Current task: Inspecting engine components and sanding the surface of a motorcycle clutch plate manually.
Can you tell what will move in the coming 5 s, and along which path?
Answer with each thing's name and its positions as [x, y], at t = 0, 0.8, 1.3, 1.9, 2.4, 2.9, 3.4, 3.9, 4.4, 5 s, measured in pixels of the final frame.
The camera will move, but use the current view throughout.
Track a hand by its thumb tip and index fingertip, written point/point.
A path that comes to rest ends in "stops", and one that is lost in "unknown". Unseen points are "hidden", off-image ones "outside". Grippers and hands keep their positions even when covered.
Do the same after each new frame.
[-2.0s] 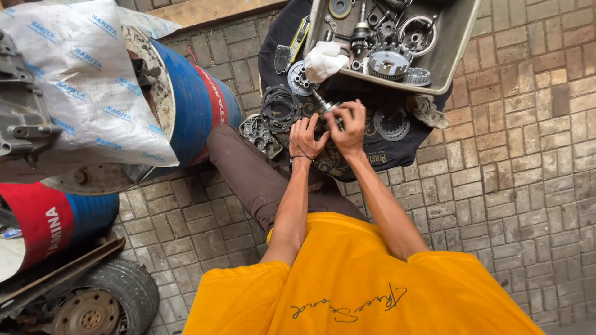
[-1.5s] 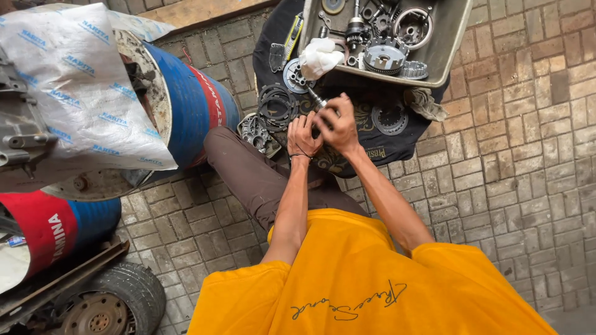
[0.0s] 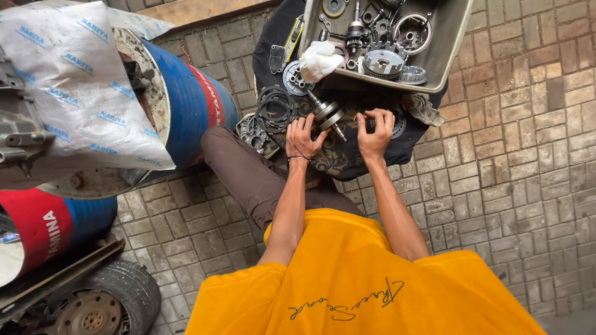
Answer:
dirty grey-beige rag: [423, 108] [423, 108] [416, 104] [317, 105] [328, 103] [323, 106] [421, 103] stops
folded reddish sandpaper: hidden [371, 125] [364, 138] stops
right hand: [358, 114]/[364, 114] [370, 118]/[367, 117] [405, 108]/[421, 101] [317, 112]/[315, 100] [331, 96]/[329, 97] [323, 116]/[321, 101] [409, 110]/[419, 100] [402, 125]/[408, 123] [385, 128]/[403, 129] [400, 129]/[410, 126]

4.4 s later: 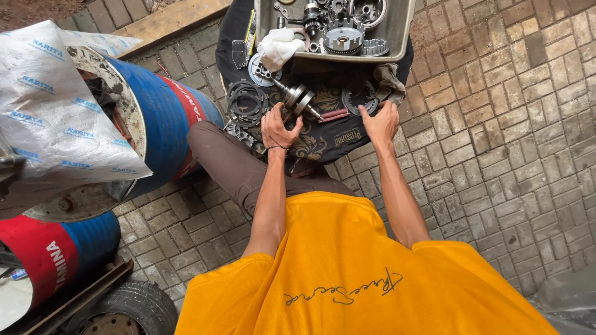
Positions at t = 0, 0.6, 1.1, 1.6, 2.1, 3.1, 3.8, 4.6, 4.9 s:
toothed steel clutch plate: [359, 98] [366, 105] [356, 101] [353, 101] [361, 101] [349, 113] [323, 108] [296, 127] [291, 128]
toothed steel clutch plate: hidden hidden hidden hidden [358, 100] [350, 112] [355, 96] stops
left hand: [301, 117]/[283, 104] [299, 117]/[281, 105] [291, 125]/[286, 123] [304, 134]/[298, 139] [301, 132]/[296, 139] [348, 126]/[344, 114] [307, 117]/[304, 107] [277, 111]/[285, 96] [252, 112]/[283, 95]
right hand: [362, 108]/[379, 106] [375, 106]/[384, 102] [366, 106]/[373, 98] [367, 105]/[370, 104] [366, 111]/[366, 109] [350, 113]/[348, 117] [350, 108]/[356, 100] [319, 126]/[317, 133] [329, 127]/[328, 115]

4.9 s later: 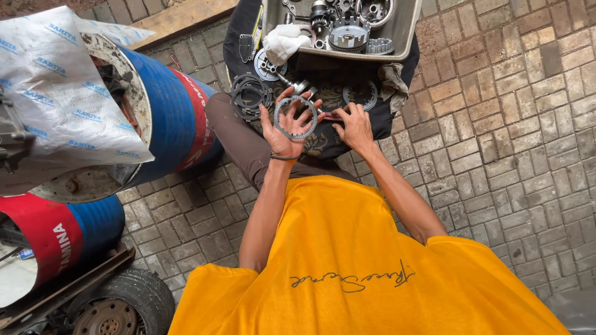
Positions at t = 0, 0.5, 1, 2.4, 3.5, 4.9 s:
folded reddish sandpaper: [332, 116] [335, 120] [324, 130] [321, 138] [327, 133] [348, 140]
toothed steel clutch plate: [295, 117] [297, 116] [308, 117] [308, 119] [304, 121] [295, 117]
left hand: [259, 104]/[290, 88] [263, 103]/[291, 90] [279, 102]/[301, 92] [289, 103]/[294, 100] [284, 106]/[290, 106] [275, 110]/[282, 88]
right hand: [335, 126]/[334, 114] [341, 125]/[341, 118] [333, 126]/[326, 119] [312, 155]/[317, 133] [315, 152]/[330, 127] [366, 128]/[341, 114]

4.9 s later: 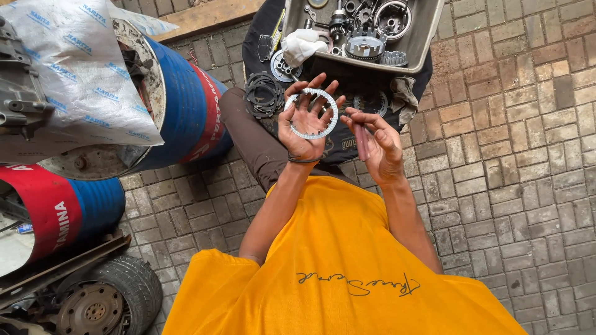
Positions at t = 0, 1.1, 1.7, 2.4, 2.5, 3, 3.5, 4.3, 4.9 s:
folded reddish sandpaper: [361, 140] [368, 116] [359, 145] [373, 145] [375, 141] [370, 132] [383, 131] [376, 124] [366, 136]
toothed steel clutch plate: [311, 114] [338, 140] [329, 141] [339, 152] [328, 149] [330, 145] [334, 132] [328, 125] [326, 124]
left hand: [292, 104]/[302, 84] [342, 133]/[357, 110] [324, 123]/[353, 122] [330, 149]/[360, 126] [326, 145]/[358, 125] [326, 140]/[356, 119] [326, 113]/[343, 100] [321, 115]/[333, 91] [316, 119]/[329, 91]
right hand: [381, 129]/[357, 115] [367, 121]/[377, 115] [360, 152]/[359, 137] [369, 142]/[367, 127] [370, 137]/[369, 126] [369, 128]/[374, 118] [366, 130]/[373, 124] [365, 140]/[345, 138] [351, 158]/[330, 158]

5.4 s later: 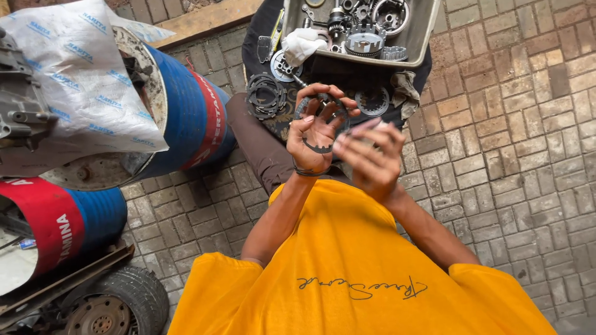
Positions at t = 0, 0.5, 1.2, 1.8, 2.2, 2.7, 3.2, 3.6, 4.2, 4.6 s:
folded reddish sandpaper: [361, 128] [370, 118] [373, 119] [394, 110] [367, 120] [363, 129] [364, 124] [377, 111] [380, 109] [365, 125]
left hand: [312, 118]/[324, 89] [309, 117]/[321, 88] [306, 116]/[324, 86] [303, 118]/[309, 82] [301, 123]/[308, 88] [303, 123]/[308, 85] [303, 118]/[313, 83] [306, 115]/[322, 80] stops
right hand: [351, 151]/[331, 148] [354, 140]/[336, 137] [359, 140]/[339, 140] [376, 126]/[361, 126] [348, 143]/[330, 140] [348, 154]/[329, 151] [352, 154]/[332, 151] [365, 135]/[341, 136] [360, 139]/[340, 138] [353, 151]/[331, 153]

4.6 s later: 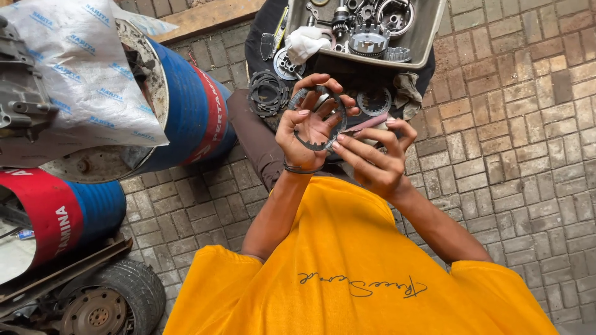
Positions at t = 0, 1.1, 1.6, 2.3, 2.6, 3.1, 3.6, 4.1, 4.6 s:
folded reddish sandpaper: [366, 124] [361, 119] [359, 128] [358, 126] [357, 126] [365, 118] [370, 113] [373, 114] [378, 109]
toothed steel clutch plate: [318, 117] [308, 125] [312, 124] [308, 124] [306, 126] [306, 127] [312, 126] [316, 128] [320, 129]
left hand: [305, 112]/[322, 77] [299, 121]/[305, 83] [301, 120]/[312, 85] [300, 124]/[304, 84] [298, 126]/[300, 86] [299, 127]/[302, 90] [299, 123]/[312, 84] [302, 122]/[322, 87] [303, 120]/[332, 91]
right hand: [354, 150]/[331, 151] [342, 148]/[325, 146] [342, 157]/[324, 157] [342, 151]/[323, 152] [340, 152]/[324, 150] [347, 141]/[328, 140] [349, 138]/[331, 135] [357, 142]/[337, 139] [365, 134]/[343, 134]

